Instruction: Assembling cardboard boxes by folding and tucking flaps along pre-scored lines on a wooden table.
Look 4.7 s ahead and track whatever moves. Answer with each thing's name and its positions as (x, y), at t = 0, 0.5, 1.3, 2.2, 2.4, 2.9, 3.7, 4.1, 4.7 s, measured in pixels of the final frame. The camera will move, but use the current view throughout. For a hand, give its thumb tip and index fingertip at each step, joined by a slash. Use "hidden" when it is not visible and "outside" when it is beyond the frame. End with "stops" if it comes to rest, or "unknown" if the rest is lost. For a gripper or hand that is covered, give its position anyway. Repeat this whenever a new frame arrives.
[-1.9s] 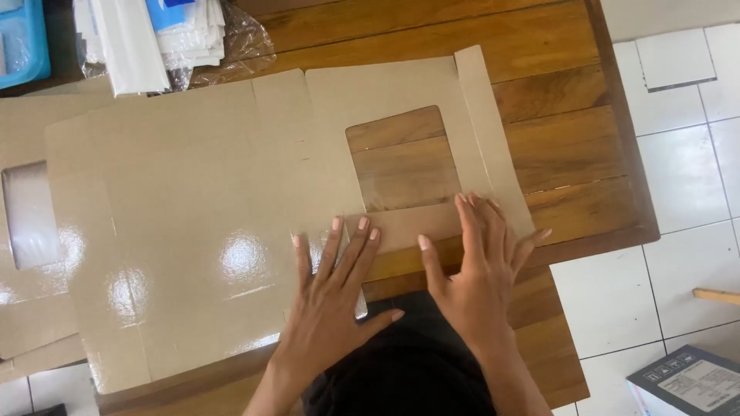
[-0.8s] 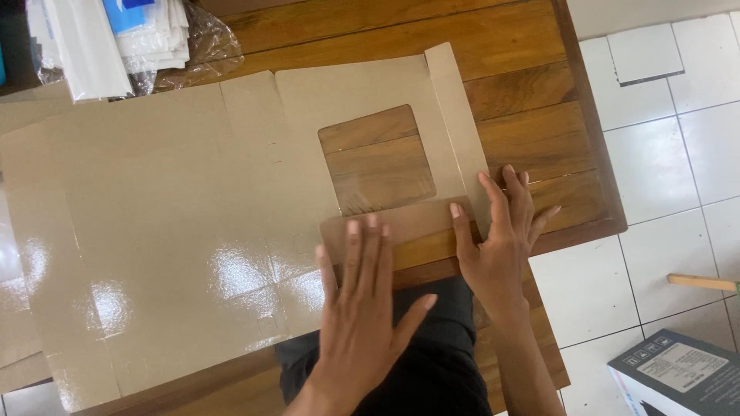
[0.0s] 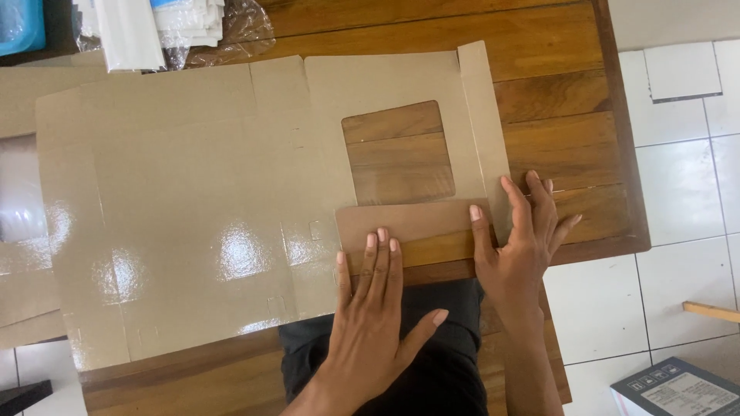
left hand: (445, 313)/(397, 242) (414, 308)/(366, 242) (410, 307)/(368, 239) (452, 308)/(435, 239) (428, 305)/(392, 236) (403, 309)/(370, 239) (400, 306)/(367, 237) (479, 321)/(444, 241) (427, 304)/(384, 234)
right hand: (477, 210)/(500, 179) (433, 223)/(473, 190) (478, 214)/(516, 178) (486, 213)/(527, 175) (486, 215)/(528, 177) (426, 231)/(469, 197) (495, 213)/(547, 177) (501, 212)/(540, 177) (503, 212)/(541, 178)

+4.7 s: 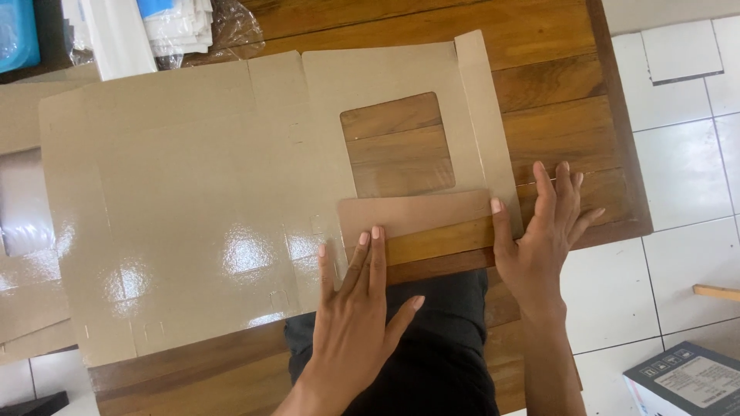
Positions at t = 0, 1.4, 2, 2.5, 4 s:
left hand: (427, 297)/(380, 230) (339, 97)/(359, 82) (378, 125)/(369, 86) (374, 133)/(368, 117) (389, 143)/(358, 93)
right hand: (499, 202)/(535, 166) (434, 245)/(435, 254) (404, 99)/(399, 77) (367, 77)/(359, 48) (367, 81)/(357, 36)

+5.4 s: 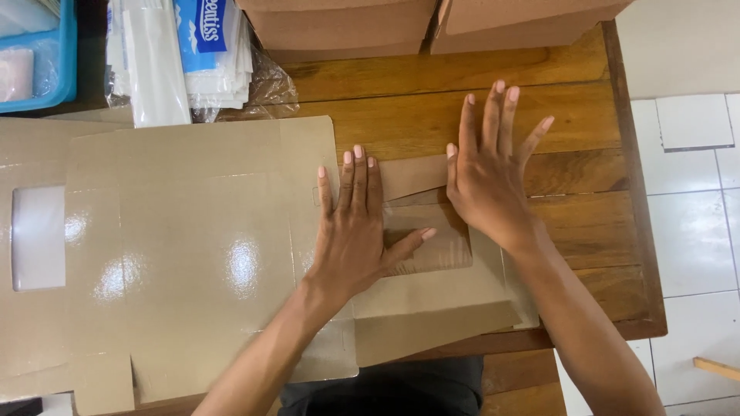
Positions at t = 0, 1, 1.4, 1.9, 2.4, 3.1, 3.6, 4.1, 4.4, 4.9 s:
flat cardboard box blank with window: (294, 245) (292, 243) (293, 243) (293, 243) (294, 246) (304, 249) (304, 251) (298, 255) (294, 257) (294, 262)
left hand: (431, 234)/(376, 159) (414, 220)/(378, 161) (400, 227)/(394, 163) (393, 224)/(380, 168) (389, 218)/(378, 167) (396, 221)/(394, 168) (396, 220)/(393, 169) (390, 221)/(378, 168) (384, 222)/(370, 157) (371, 222)/(359, 166)
right hand: (448, 143)/(472, 93) (405, 189)/(389, 161) (410, 197)/(403, 144) (397, 202)/(395, 169) (411, 207)/(426, 159) (422, 209)/(457, 159) (412, 199)/(418, 156) (394, 209)/(391, 162) (388, 220)/(372, 178) (425, 206)/(419, 158)

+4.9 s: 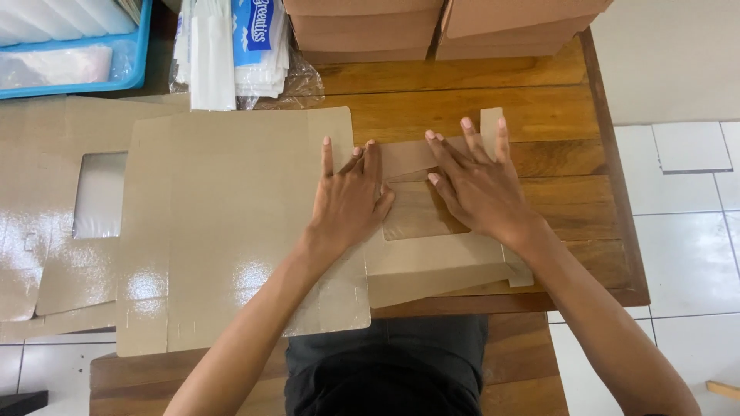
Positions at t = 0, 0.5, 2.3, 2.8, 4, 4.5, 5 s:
flat cardboard box blank with window: (317, 222) (312, 222) (423, 210) (414, 236) (391, 246) (366, 250) (362, 248)
left hand: (384, 190)/(375, 145) (387, 177)/(382, 156) (461, 400)/(473, 334) (383, 287)/(381, 230) (369, 220)/(371, 163) (413, 179)/(434, 150) (441, 216)/(438, 189)
right hand: (430, 175)/(426, 137) (467, 235)/(448, 225) (482, 189)/(471, 174) (585, 165)/(562, 148) (497, 174)/(512, 145) (470, 167)/(483, 151) (471, 209)/(477, 172)

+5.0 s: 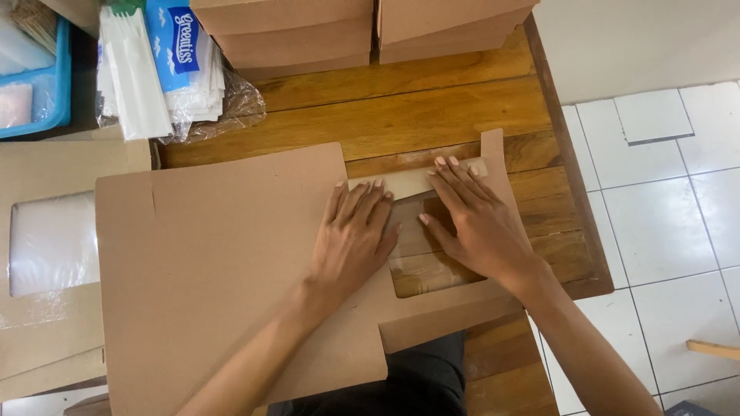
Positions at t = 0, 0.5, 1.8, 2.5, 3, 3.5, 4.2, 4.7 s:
left hand: (397, 224)/(391, 196) (412, 248)/(390, 202) (387, 237)/(358, 191) (389, 210)/(361, 190) (440, 208)/(450, 157) (410, 213)/(417, 165) (388, 231)/(385, 177) (382, 235)/(380, 173)
right hand: (424, 216)/(426, 176) (422, 222)/(425, 180) (387, 170)/(397, 155) (426, 205)/(435, 164) (439, 211)/(439, 166) (429, 206)/(439, 163) (372, 209)/(384, 162) (420, 197)/(449, 144)

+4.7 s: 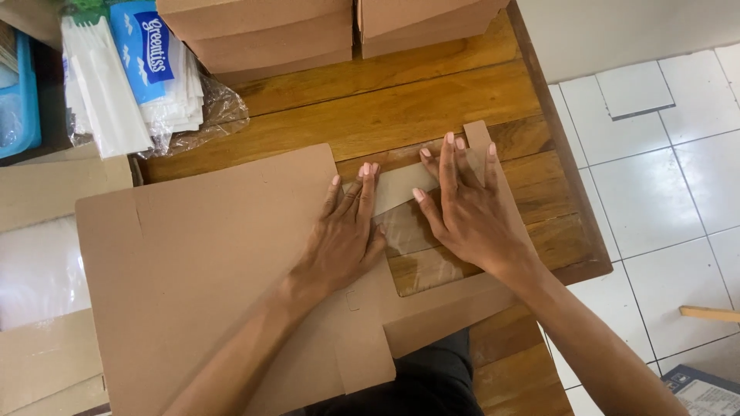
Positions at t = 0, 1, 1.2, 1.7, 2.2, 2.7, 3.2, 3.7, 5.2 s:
flat cardboard box blank with window: (312, 268) (315, 270) (315, 270) (317, 271) (312, 274) (312, 275) (320, 277) (315, 252) (295, 238)
left hand: (378, 234)/(372, 171) (392, 219)/(379, 163) (438, 216)/(430, 161) (416, 218)/(402, 167) (383, 214)/(375, 170) (358, 159)/(343, 117) (439, 353)/(442, 297) (420, 338)/(424, 290) (409, 298)/(399, 290)
right hand: (414, 194)/(440, 137) (451, 183)/(474, 137) (456, 183)/(472, 137) (455, 183)/(473, 140) (461, 192)/(470, 139) (474, 183)/(481, 149) (491, 180)/(480, 164) (490, 265)/(476, 239) (450, 283)/(448, 274)

